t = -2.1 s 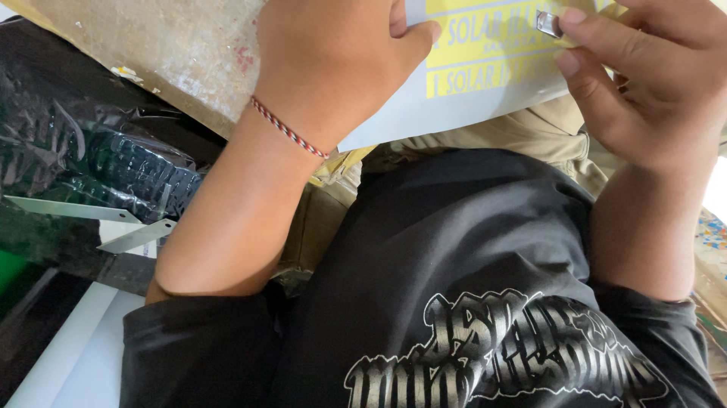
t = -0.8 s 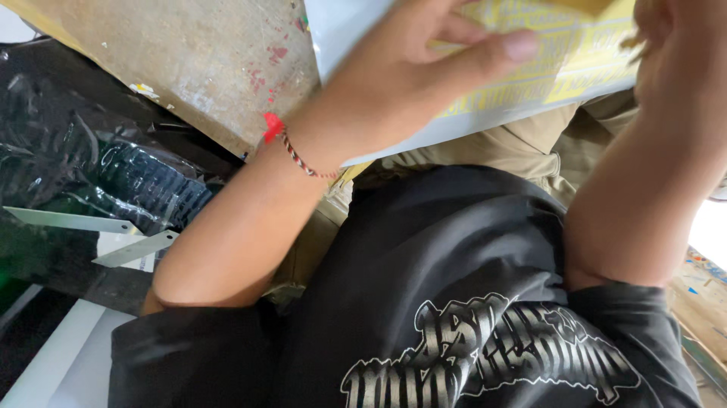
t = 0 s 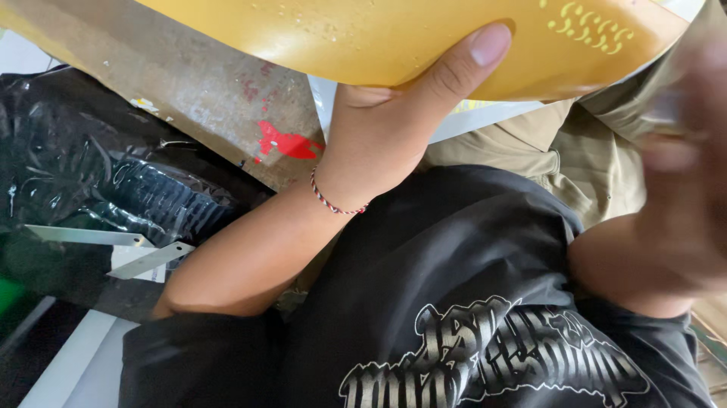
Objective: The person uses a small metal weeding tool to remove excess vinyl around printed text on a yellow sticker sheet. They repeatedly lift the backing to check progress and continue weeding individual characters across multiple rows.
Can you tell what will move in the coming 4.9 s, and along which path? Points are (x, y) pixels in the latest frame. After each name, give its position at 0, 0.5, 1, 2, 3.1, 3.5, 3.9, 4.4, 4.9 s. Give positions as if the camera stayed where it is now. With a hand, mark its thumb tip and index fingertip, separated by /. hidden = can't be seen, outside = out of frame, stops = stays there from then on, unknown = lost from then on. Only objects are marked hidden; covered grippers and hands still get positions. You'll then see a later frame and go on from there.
small metal weeding tool: (666, 110) (571, 48) (600, 48) (580, 29) (584, 34) (584, 37) (581, 35) (580, 41) (589, 40)
right hand: (639, 121)/(643, 87) (624, 105)/(619, 77) (633, 103)/(630, 82) (601, 81)/(618, 47) (607, 70)/(597, 61) (608, 72)/(597, 62) (604, 70)/(590, 61) (602, 67)/(589, 62) (601, 73)/(587, 70)

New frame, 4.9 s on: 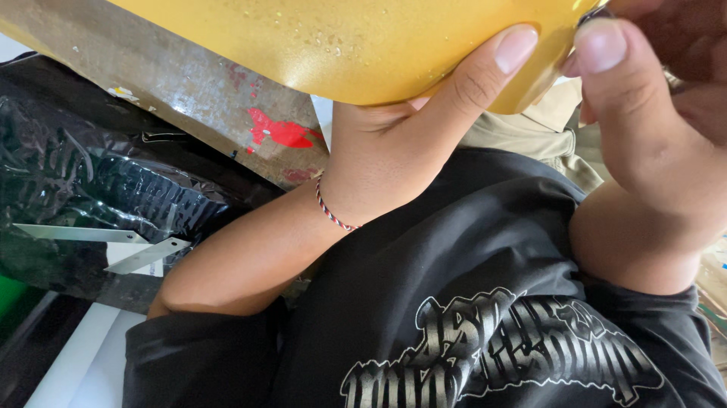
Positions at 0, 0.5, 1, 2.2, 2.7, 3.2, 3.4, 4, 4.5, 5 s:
small metal weeding tool: (594, 16) hidden hidden (469, 54) (462, 48) stops
right hand: (607, 53)/(592, 50) (609, 44)/(604, 51) (623, 58)/(619, 81) (471, 61)/(467, 55) (462, 59)/(459, 50) (462, 59)/(460, 50) (462, 60)/(461, 50) (462, 61)/(461, 51) stops

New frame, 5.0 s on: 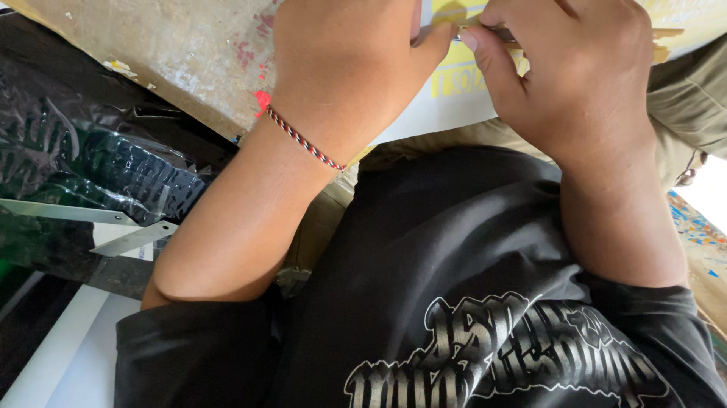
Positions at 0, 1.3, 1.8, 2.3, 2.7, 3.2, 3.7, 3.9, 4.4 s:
small metal weeding tool: (500, 34) (610, 30) (675, 50) outside outside outside outside outside outside
left hand: (444, 34)/(415, 28) (456, 32)/(410, 21) outside/(417, 29) (556, 31)/(494, 52) (524, 18)/outside (522, 66)/outside outside outside outside
right hand: (497, 57)/(505, 48) (591, 65)/(612, 55) (683, 2)/outside unknown

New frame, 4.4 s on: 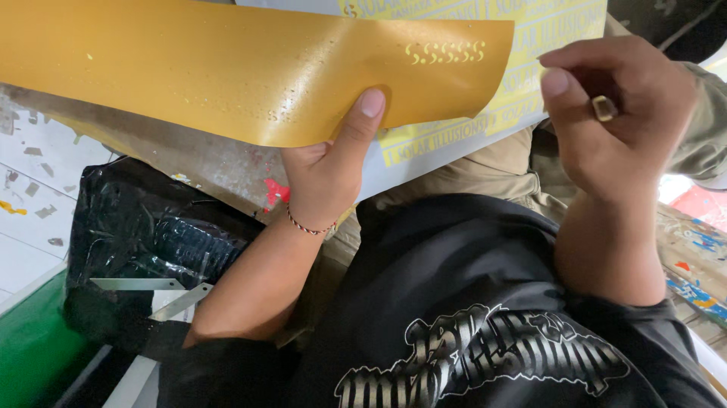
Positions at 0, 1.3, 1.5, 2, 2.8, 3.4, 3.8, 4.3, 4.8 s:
small metal weeding tool: (604, 109) (588, 127) (560, 98) (519, 114) (515, 113) (521, 110) (516, 117) (521, 111) (521, 111)
long golden-yellow vinyl strip: (233, 74) (211, 84) (206, 87) (211, 84) (220, 90) (225, 90) (226, 97) (228, 93) (231, 94)
left hand: (373, 102)/(369, 85) (383, 143)/(384, 96) (400, 134)/(400, 109) (411, 129)/(419, 108) (422, 137)/(429, 116) (426, 138)/(433, 117) (429, 138)/(437, 112) (422, 137)/(428, 113) (425, 138)/(432, 118)
right hand: (544, 82)/(553, 77) (509, 110)/(521, 76) (521, 102)/(533, 59) (483, 114)/(508, 59) (479, 111)/(505, 90) (483, 109)/(510, 90) (476, 107)/(506, 95) (483, 104)/(505, 92) (481, 105)/(503, 88)

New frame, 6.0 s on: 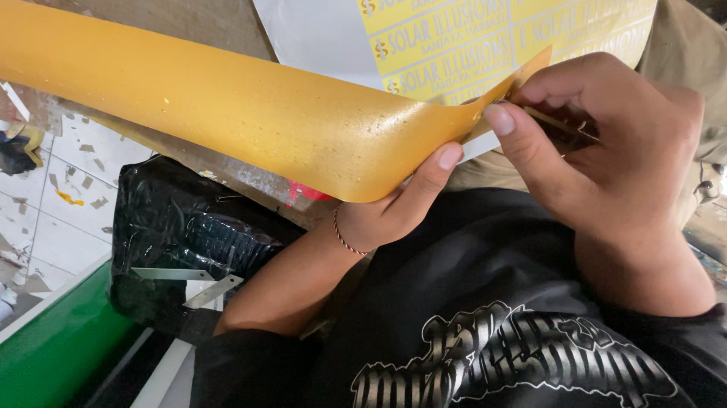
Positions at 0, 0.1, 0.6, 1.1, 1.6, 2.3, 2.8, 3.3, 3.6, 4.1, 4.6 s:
small metal weeding tool: (551, 121) (553, 121) (558, 126) (580, 132) (500, 133) (433, 119) (432, 116) stops
long golden-yellow vinyl strip: (256, 113) (255, 113) (253, 103) (257, 47) (405, 75) stops
left hand: (451, 154)/(455, 124) (451, 153)/(454, 127) (441, 142)/(447, 125) (407, 64)/(437, 68) (378, 79)/(377, 100) (384, 111)/(362, 135) (390, 121)/(367, 142) (392, 120)/(368, 140) (392, 121)/(369, 139) (394, 116)/(367, 137) (392, 115)/(366, 131)
right hand: (504, 119)/(538, 104) (507, 121)/(539, 103) (518, 122)/(547, 110) (542, 125)/(568, 119) (469, 133)/(490, 124) (425, 120)/(435, 113) (423, 118)/(440, 117) stops

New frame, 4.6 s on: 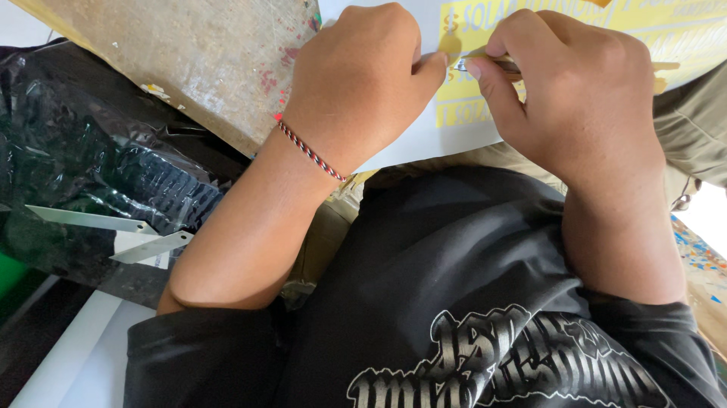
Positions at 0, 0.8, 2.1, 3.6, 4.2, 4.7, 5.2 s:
small metal weeding tool: (495, 65) (504, 66) outside (700, 58) (685, 49) (691, 51) (683, 56)
long golden-yellow vinyl strip: (599, 2) hidden outside outside (386, 5) (382, 11) (382, 19)
left hand: (439, 56)/(399, 71) (445, 61)/(404, 62) (429, 44)/(394, 78) (560, 89)/(565, 63) (573, 95)/(579, 61) (573, 99)/(580, 64) (568, 99)/(580, 57)
right hand: (484, 64)/(512, 68) (495, 63)/(518, 67) (624, 21)/(622, 30) (648, 105)/(678, 74) (649, 98)/(683, 65) (643, 100)/(679, 63) (639, 99)/(673, 64)

